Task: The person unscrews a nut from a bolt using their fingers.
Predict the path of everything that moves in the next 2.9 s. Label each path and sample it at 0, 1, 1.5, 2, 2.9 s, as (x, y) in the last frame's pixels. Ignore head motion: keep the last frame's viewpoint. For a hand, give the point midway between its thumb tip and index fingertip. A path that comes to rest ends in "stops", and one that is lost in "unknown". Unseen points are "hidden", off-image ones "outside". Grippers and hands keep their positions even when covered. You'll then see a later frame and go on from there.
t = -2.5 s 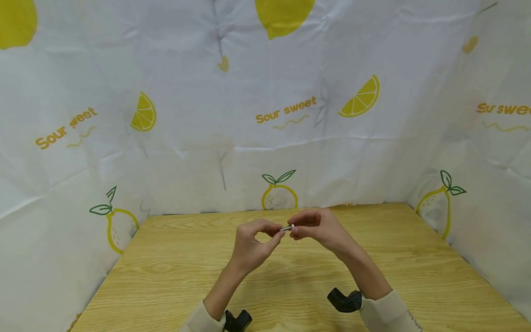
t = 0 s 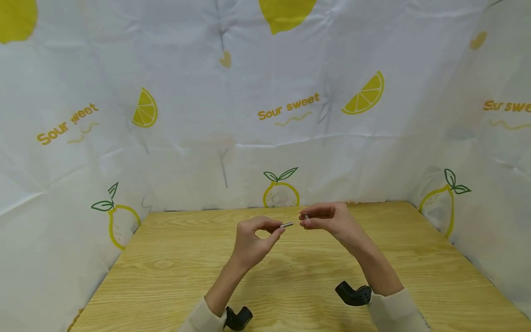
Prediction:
silver metal bolt: (286, 225) (283, 242) (281, 250) stops
small silver nut: (306, 218) (317, 214) (312, 218) (307, 228) hidden
left hand: (290, 229) (288, 243) (286, 252) stops
right hand: (309, 218) (323, 215) (317, 218) (311, 231) (304, 252)

